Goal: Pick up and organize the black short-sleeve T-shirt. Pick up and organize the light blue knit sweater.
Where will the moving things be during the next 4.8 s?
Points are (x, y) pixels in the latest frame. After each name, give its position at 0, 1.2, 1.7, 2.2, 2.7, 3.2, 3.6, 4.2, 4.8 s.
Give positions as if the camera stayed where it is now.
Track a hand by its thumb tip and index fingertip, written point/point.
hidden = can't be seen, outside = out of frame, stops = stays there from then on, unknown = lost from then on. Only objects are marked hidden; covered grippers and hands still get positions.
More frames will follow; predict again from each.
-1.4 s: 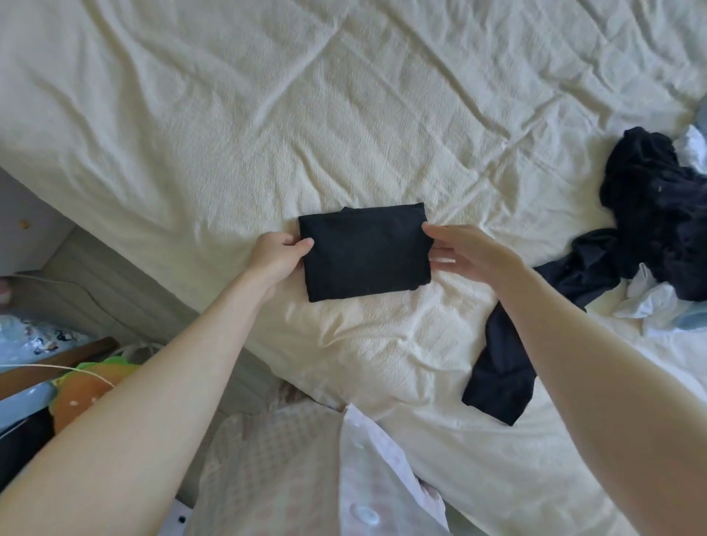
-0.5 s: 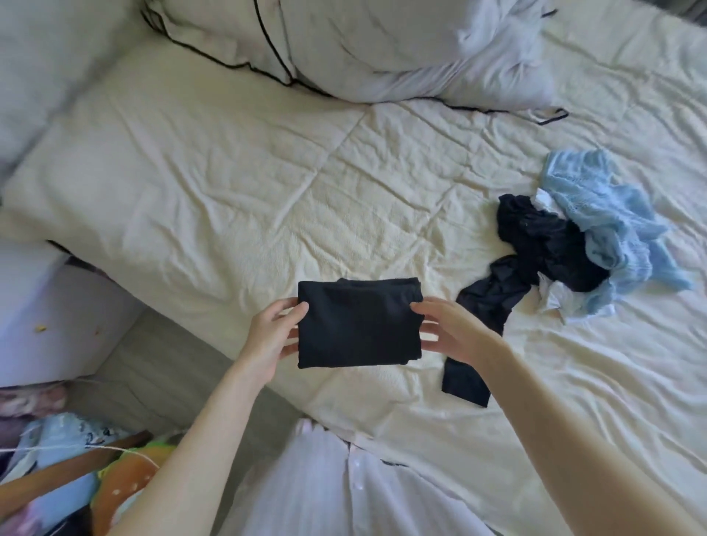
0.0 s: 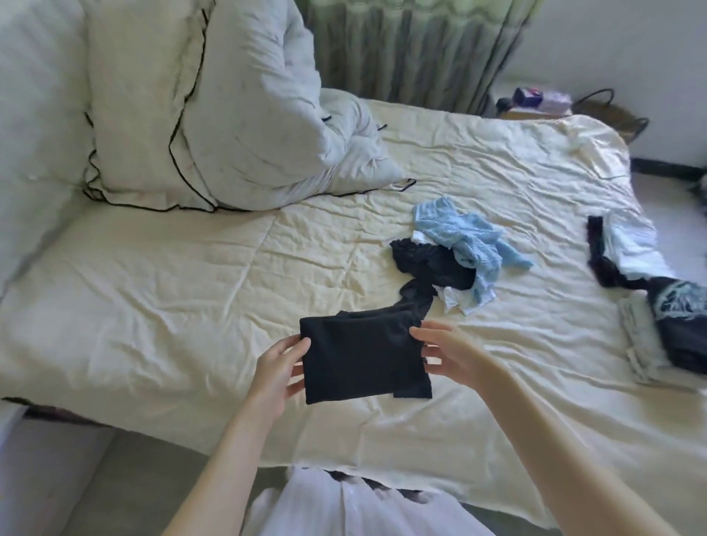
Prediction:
folded black T-shirt: (362, 357) outside outside outside outside outside stops
left hand: (310, 338)/(313, 334) outside outside outside outside outside outside (596, 368)/(578, 331) (474, 385)/(458, 351)
right hand: (407, 332)/(404, 332) outside outside outside outside outside outside (637, 376)/(628, 332) (525, 363)/(520, 332)

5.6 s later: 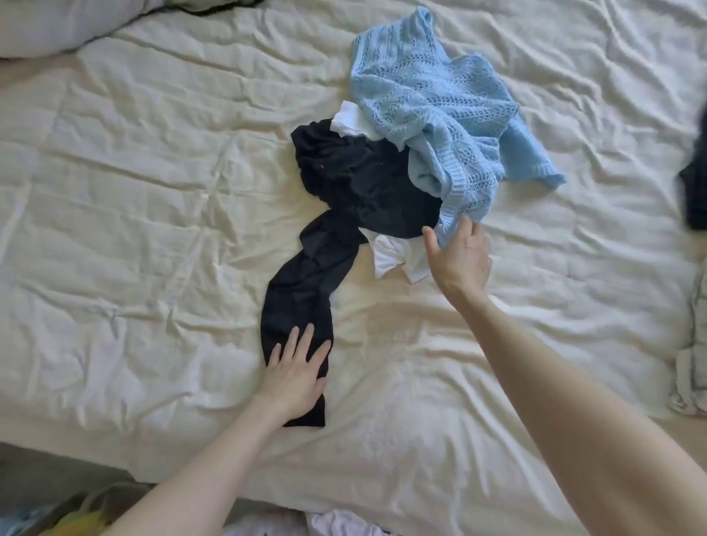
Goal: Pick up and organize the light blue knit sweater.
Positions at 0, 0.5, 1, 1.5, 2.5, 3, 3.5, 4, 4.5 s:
light blue knit sweater: (444, 119) (446, 139) (600, 151) hidden hidden hidden hidden hidden hidden
left hand: (324, 371)/(328, 331) (328, 352)/(330, 309) unknown
right hand: (429, 228)/(459, 217) (515, 223)/(502, 228) unknown

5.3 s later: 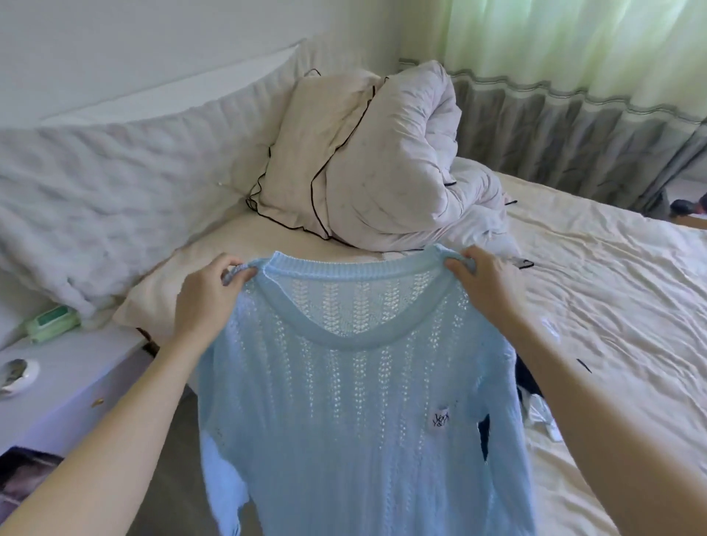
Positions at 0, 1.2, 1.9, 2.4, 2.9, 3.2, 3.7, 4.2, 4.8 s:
light blue knit sweater: (359, 425) (345, 384) (345, 384) (350, 374) (348, 379) (345, 380) stops
left hand: (251, 265)/(242, 267) (312, 355)/(309, 341) (366, 448)/(365, 415) (371, 459)/(372, 433) (359, 426)/(363, 424) (390, 405)/(383, 402) (351, 388)/(345, 386) (356, 376)/(358, 376) (357, 351)/(353, 348)
right hand: (448, 257)/(461, 267) (391, 382)/(392, 368) (456, 449)/(467, 438) (519, 421)/(517, 424) (403, 436)/(396, 425) (430, 409)/(427, 406) (417, 406)/(418, 422) (410, 388)/(412, 404) (405, 379)/(400, 383)

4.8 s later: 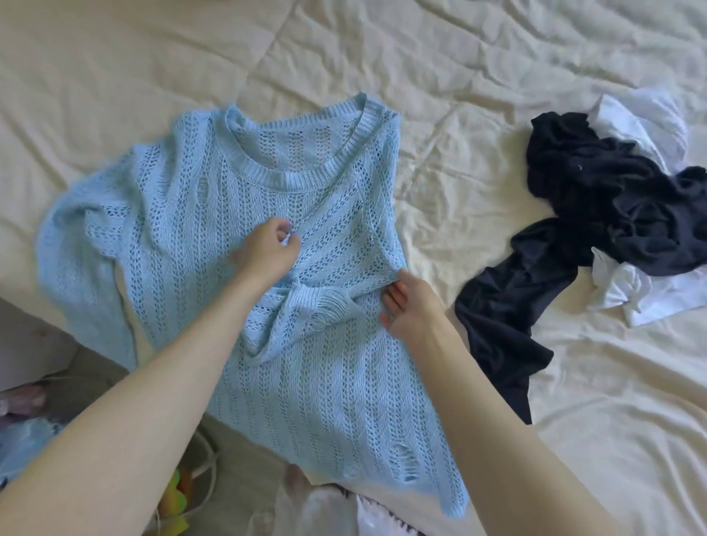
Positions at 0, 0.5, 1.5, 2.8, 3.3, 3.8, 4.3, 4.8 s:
light blue knit sweater: (282, 287) (309, 271) (290, 296) (292, 301) (292, 301) (292, 301) (278, 291) (160, 317)
left hand: (294, 232)/(288, 222) (415, 143)/(408, 136) (246, 299)/(234, 302) (317, 346)/(318, 303) (315, 340)/(322, 302) (138, 336)/(122, 300) (67, 322)/(73, 331) outside
right hand: (390, 270)/(382, 273) (457, 252)/(448, 250) (375, 320)/(357, 328) (400, 291)/(408, 252) (387, 303)/(397, 263) (203, 315)/(210, 269) (161, 321)/(153, 276) (147, 304)/(161, 273)

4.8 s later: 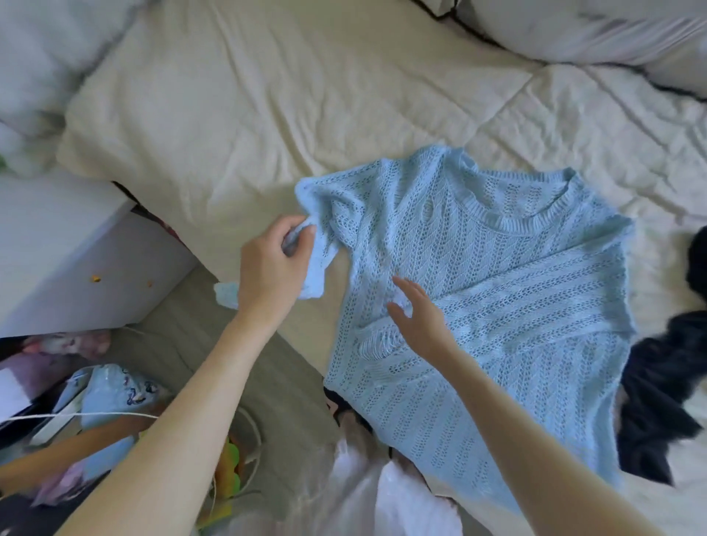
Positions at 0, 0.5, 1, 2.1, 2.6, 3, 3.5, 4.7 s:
light blue knit sweater: (481, 320) (489, 329) (495, 331) (483, 314) (475, 308) (476, 313) (504, 336) (470, 298)
left hand: (306, 224)/(309, 227) (499, 343)/(504, 305) (504, 312)/(489, 307) (508, 386)/(539, 358) (504, 374)/(529, 358) (517, 396)/(532, 377) (391, 306)/(391, 278) (366, 277)/(358, 281)
right hand: (389, 298)/(392, 274) (563, 368)/(549, 363) (572, 358)/(559, 357) (631, 412)/(625, 412) (611, 425)/(620, 436) (625, 440)/(624, 434) (517, 283)/(513, 276) (407, 213)/(409, 198)

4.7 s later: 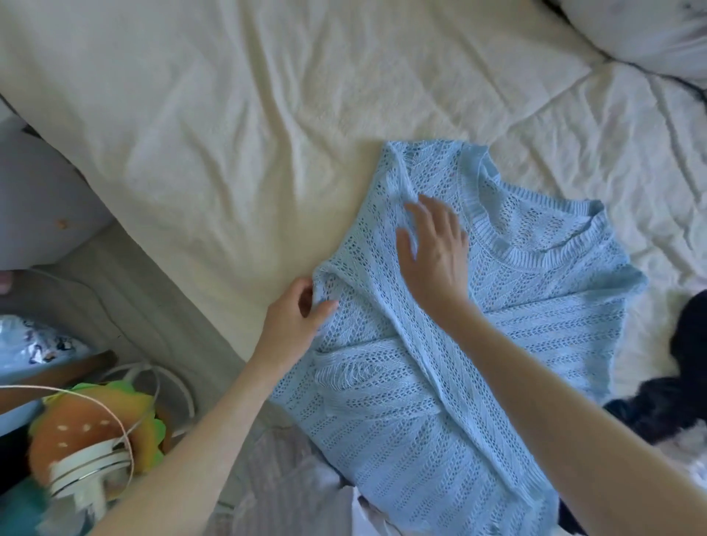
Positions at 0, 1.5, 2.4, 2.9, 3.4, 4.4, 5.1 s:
light blue knit sweater: (453, 337) (450, 374) (528, 497) (543, 358) (520, 269) (507, 257) (507, 257)
left hand: (336, 296)/(325, 300) (255, 534)/(254, 512) outside (345, 202)/(344, 210) (415, 60)/(418, 69) (503, 238)/(510, 204) (334, 263)/(319, 275)
right hand: (403, 227)/(410, 205) outside outside outside outside (566, 288)/(572, 261) (550, 378)/(558, 347)

